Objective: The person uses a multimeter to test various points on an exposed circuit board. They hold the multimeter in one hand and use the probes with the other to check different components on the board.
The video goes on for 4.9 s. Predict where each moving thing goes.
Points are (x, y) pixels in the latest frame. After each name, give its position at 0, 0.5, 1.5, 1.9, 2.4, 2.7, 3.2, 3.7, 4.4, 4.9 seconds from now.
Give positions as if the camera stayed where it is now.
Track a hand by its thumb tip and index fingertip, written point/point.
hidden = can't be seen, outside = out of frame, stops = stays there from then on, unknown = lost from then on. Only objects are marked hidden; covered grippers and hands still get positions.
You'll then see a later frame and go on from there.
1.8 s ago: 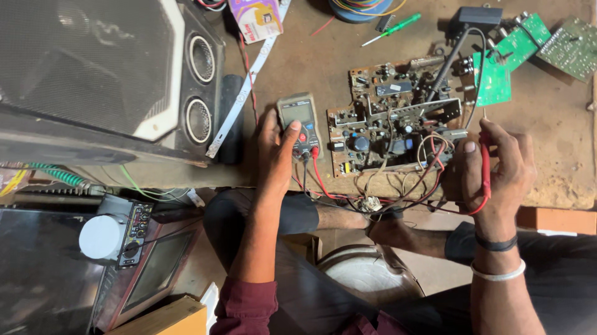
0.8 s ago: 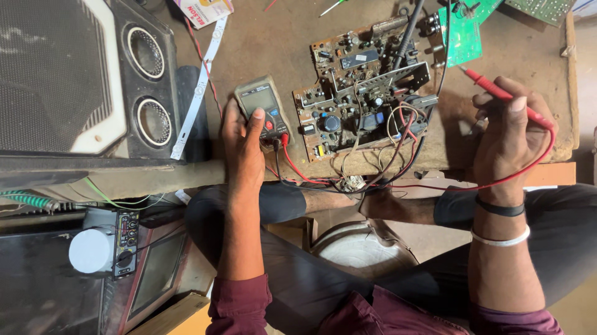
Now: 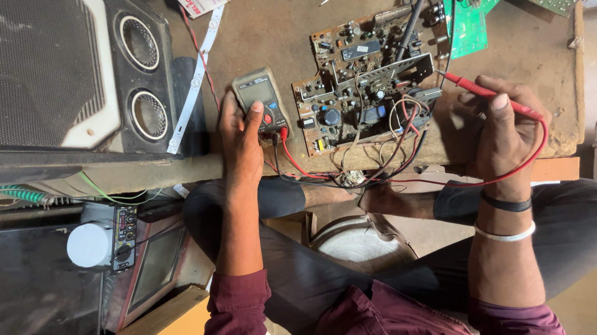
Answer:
red multimeter test probe: (487, 94) (508, 106) (492, 137) (488, 140) (485, 139) stops
right hand: (497, 98)/(482, 86) (517, 96)/(508, 100) (457, 129)/(449, 126) (453, 128)/(446, 128) (451, 127)/(443, 126) stops

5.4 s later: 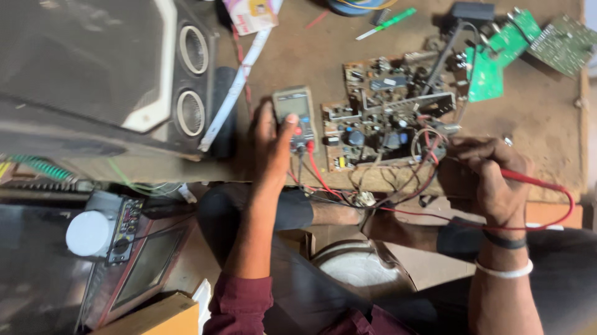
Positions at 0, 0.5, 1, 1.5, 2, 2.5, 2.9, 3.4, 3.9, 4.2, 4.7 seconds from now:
grey digital multimeter: (296, 119) (300, 125) (302, 132) (305, 128) (307, 131) (297, 136) (311, 124) (311, 124) (311, 125) (311, 124) (306, 124)
red multimeter test probe: (515, 176) (505, 180) (491, 182) (493, 171) (503, 179) (516, 188) (444, 113) (416, 89) (380, 109) stops
left hand: (295, 114)/(290, 101) (297, 121)/(292, 107) (300, 127)/(294, 112) (302, 128)/(297, 113) (302, 130)/(298, 117) (296, 131)/(294, 124) (308, 124)/(302, 111) (308, 126)/(294, 108) stops
right hand: (480, 161)/(464, 160) (478, 167)/(462, 167) (465, 168)/(449, 168) (463, 153)/(451, 158) (464, 146)/(455, 144) (502, 174)/(522, 171) (424, 113)/(434, 92) (391, 90)/(396, 96) (366, 117)/(376, 110) (369, 121)/(375, 113) (373, 128)/(391, 124)

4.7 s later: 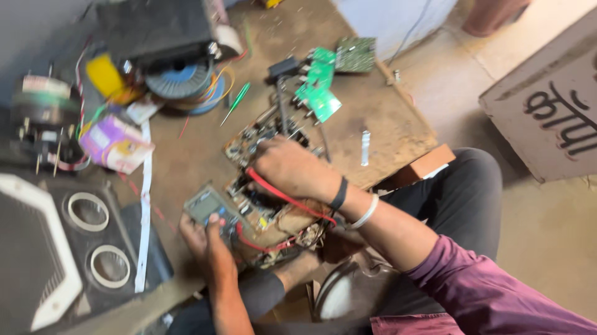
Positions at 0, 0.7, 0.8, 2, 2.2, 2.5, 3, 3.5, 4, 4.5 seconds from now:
grey digital multimeter: (212, 214) (215, 204) (214, 202) (211, 217) stops
red multimeter test probe: (252, 174) (251, 169) (251, 168) (246, 179) (246, 179) (248, 178) (245, 182) (242, 188) (249, 181) (251, 173)
left hand: (214, 216)/(195, 204) (213, 203)/(198, 192) (213, 204)/(200, 192) (211, 218)/(192, 207) (212, 218)/(191, 208) (209, 220)/(194, 208) (209, 217)/(188, 209) (208, 215)/(189, 207) (209, 218)/(180, 206) (207, 220)/(179, 206)
right hand: (255, 188)/(268, 176) (257, 182)/(269, 173) (253, 186)/(266, 174) (235, 193)/(247, 184) (235, 193)/(249, 185) (239, 193)/(248, 183) (238, 197)/(248, 188) (236, 202)/(240, 192) (241, 195)/(248, 187) (241, 185)/(252, 176)

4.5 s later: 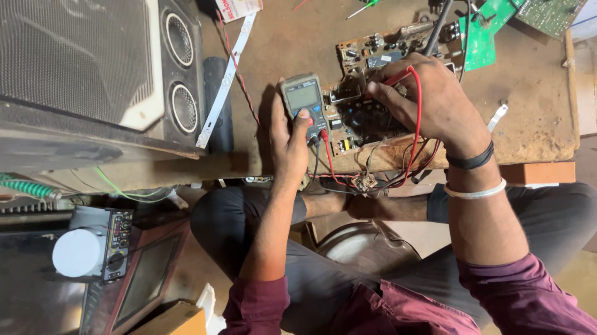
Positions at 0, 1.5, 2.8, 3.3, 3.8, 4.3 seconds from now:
grey digital multimeter: (305, 106) (305, 107) (311, 111) (302, 118) stops
red multimeter test probe: (390, 81) (391, 79) (403, 80) (392, 85) stops
left hand: (305, 109)/(281, 81) (304, 113)/(298, 90) (311, 116)/(305, 98) (302, 120)/(302, 102) stops
right hand: (373, 89)/(385, 85) (373, 88)/(388, 86) (384, 96)/(399, 92) (382, 100)/(395, 102) (381, 103)/(393, 107) (379, 101)/(391, 107)

